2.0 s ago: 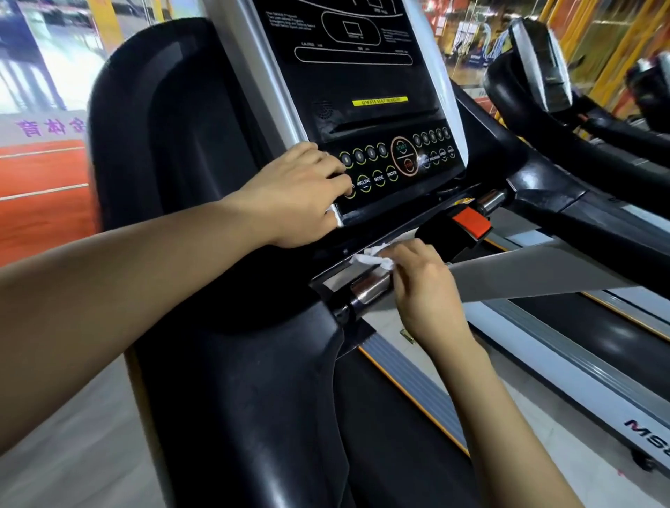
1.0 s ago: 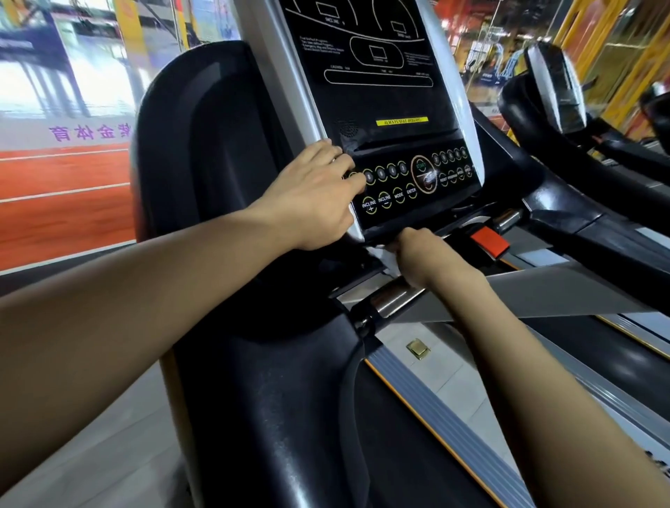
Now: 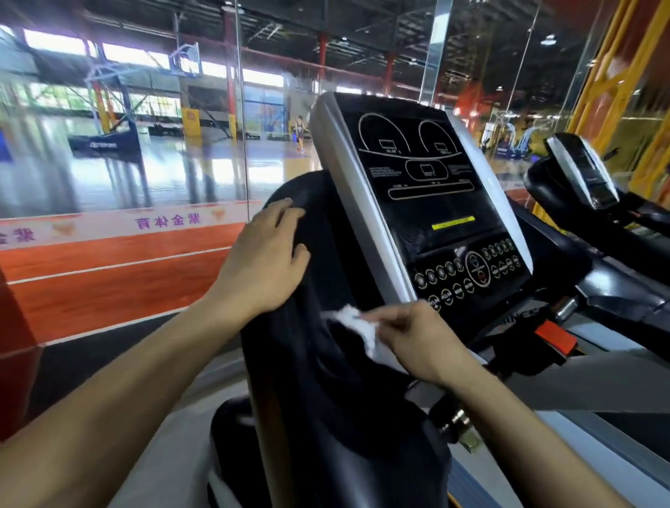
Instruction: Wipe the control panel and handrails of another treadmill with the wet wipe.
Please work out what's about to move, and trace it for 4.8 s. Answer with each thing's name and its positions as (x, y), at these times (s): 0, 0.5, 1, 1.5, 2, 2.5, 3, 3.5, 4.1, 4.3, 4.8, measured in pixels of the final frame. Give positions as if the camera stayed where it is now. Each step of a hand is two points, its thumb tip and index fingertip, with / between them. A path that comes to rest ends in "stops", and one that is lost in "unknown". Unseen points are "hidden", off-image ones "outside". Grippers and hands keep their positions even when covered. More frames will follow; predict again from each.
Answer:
white wet wipe: (365, 331) (271, 187) (266, 200) (304, 238) (311, 243) (335, 262) (316, 261) (348, 303) (346, 361) (351, 394) (311, 273)
left hand: (300, 243)/(298, 207) (261, 266)/(251, 227) (258, 267)/(250, 232) (266, 245)/(267, 215) (273, 251)/(272, 210) (273, 254)/(273, 211) (274, 253)/(274, 211) (270, 251)/(271, 210) (271, 250)/(270, 211) (270, 250)/(269, 212) (252, 249)/(251, 223)
right hand: (381, 329)/(355, 322) (283, 210)/(272, 190) (284, 225)/(271, 200) (297, 269)/(298, 235) (306, 265)/(308, 236) (335, 285)/(334, 250) (325, 296)/(312, 254) (363, 343)/(347, 296) (354, 391)/(353, 373) (335, 380)/(331, 389) (300, 286)/(301, 270)

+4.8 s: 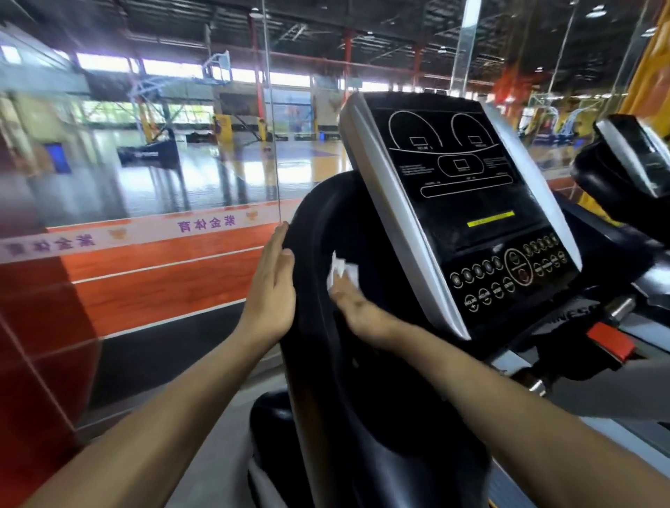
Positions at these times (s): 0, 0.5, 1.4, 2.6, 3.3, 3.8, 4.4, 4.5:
white wet wipe: (342, 272) (320, 269) (286, 219) (321, 280) (344, 338) (386, 360) (390, 379) (370, 323)
left hand: (286, 250)/(284, 225) (280, 251)/(281, 230) (273, 266)/(281, 233) (264, 288)/(269, 250) (295, 300)/(317, 275) (294, 302)/(316, 275) (297, 309)/(318, 279) (288, 310)/(306, 273)
right hand: (333, 286)/(332, 270) (329, 286)/(301, 283) (297, 241)/(317, 211) (312, 290)/(311, 316) (348, 367)/(330, 342) (400, 374)/(389, 354) (397, 375)/(381, 371) (384, 322)/(383, 318)

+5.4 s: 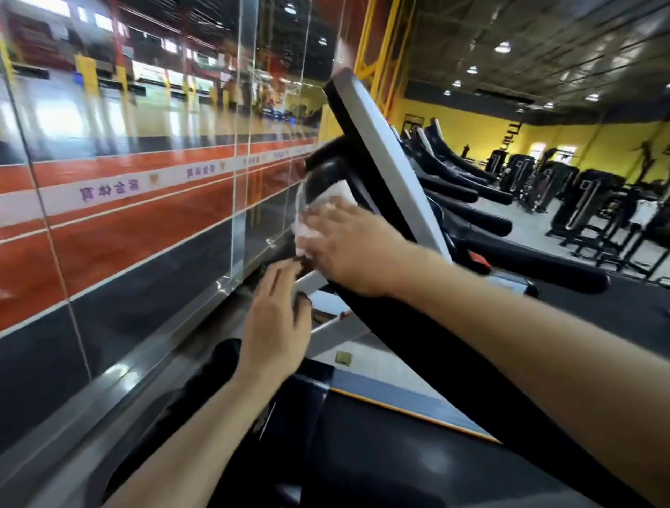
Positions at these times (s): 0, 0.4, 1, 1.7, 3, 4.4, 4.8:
white wet wipe: (322, 211) (377, 226) (471, 353) (536, 362) (571, 381) outside outside
left hand: (297, 297)/(303, 267) (325, 269)/(334, 225) (385, 293)/(398, 247) (434, 313)/(444, 276) (552, 370)/(534, 345) outside outside
right hand: (316, 254)/(305, 237) (343, 262)/(362, 219) (424, 367)/(468, 337) (541, 371)/(524, 372) (570, 389)/(546, 369) outside outside

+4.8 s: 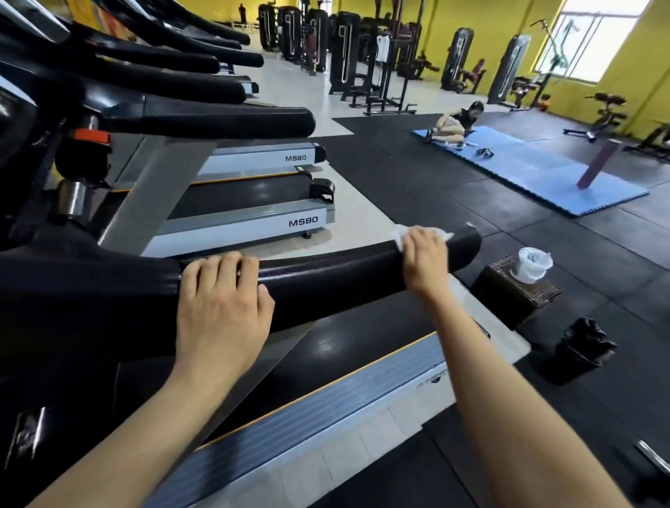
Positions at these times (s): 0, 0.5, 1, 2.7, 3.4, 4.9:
white wet wipe: (417, 235) (397, 252) (475, 228) (329, 302) (39, 325) outside
left hand: (253, 285)/(241, 267) (373, 273)/(358, 251) (373, 270)/(357, 244) (198, 320)/(202, 265) outside outside
right hand: (411, 241)/(404, 251) (391, 266)/(385, 238) (476, 233)/(477, 222) (314, 306)/(341, 289) (23, 375)/outside outside

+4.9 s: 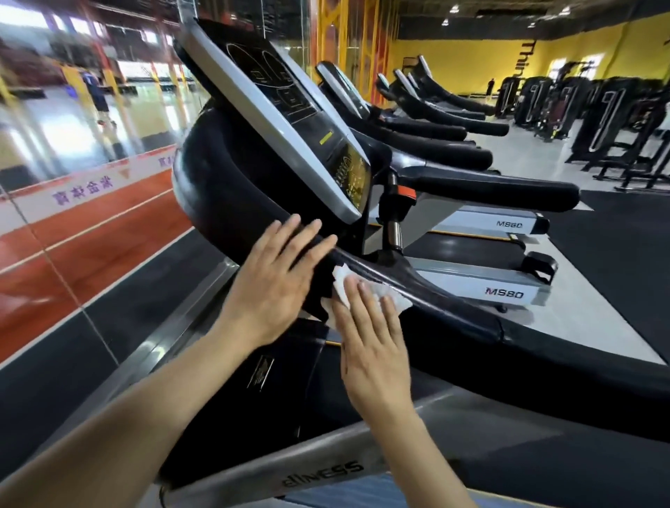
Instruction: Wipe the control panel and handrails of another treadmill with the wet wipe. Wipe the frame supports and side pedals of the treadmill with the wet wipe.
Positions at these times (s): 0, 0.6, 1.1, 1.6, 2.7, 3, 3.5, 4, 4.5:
white wet wipe: (361, 291) (368, 263) (480, 352) (462, 325) (508, 414) (475, 395) (516, 434) (454, 409) (433, 409)
left hand: (307, 267)/(326, 232) (309, 267)/(323, 232) (300, 277)/(309, 232) (307, 329)/(328, 290) (394, 454)/(397, 400) (399, 444)/(395, 404) (397, 445)/(392, 404) (397, 441)/(391, 403) (326, 467)/(322, 424)
right hand: (354, 331)/(344, 289) (370, 292)/(377, 261) (442, 377)/(480, 355) (443, 365)/(465, 319) (486, 427)/(504, 407) (478, 415)/(473, 385) (496, 439)/(516, 425) (448, 422)/(445, 398) (429, 425)/(425, 401)

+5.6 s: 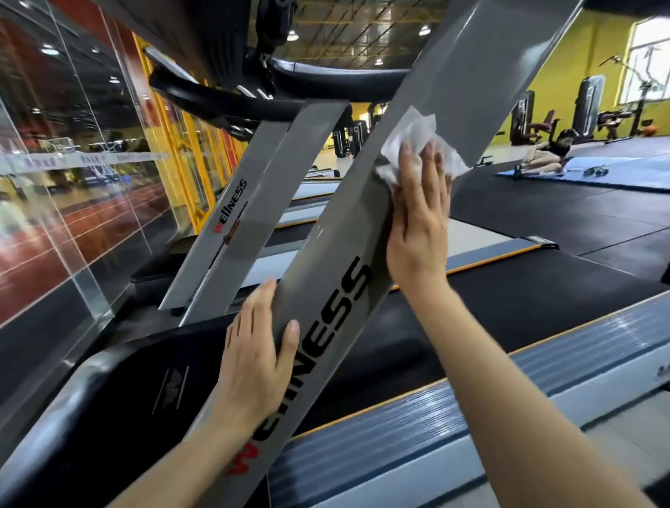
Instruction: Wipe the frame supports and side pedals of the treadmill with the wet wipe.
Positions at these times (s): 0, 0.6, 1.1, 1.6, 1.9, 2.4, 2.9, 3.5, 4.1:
white wet wipe: (419, 147) (422, 163) (505, 12) (371, 231) (349, 170) (316, 207) (333, 242) (334, 261) (294, 235)
left hand: (293, 319)/(273, 279) (313, 284)/(295, 236) (317, 285)/(300, 237) (315, 285)/(297, 237) (317, 287)/(292, 238) (249, 392)/(235, 385) (249, 398)/(232, 391) (233, 391)/(234, 391) (229, 395)/(229, 385)
right hand: (407, 193)/(411, 149) (408, 210)/(415, 165) (514, 33)/(505, 11) (377, 263)/(364, 225) (352, 206)/(337, 186) (304, 229)/(319, 232) (345, 278)/(326, 248) (333, 301)/(331, 269) (297, 253)/(298, 241)

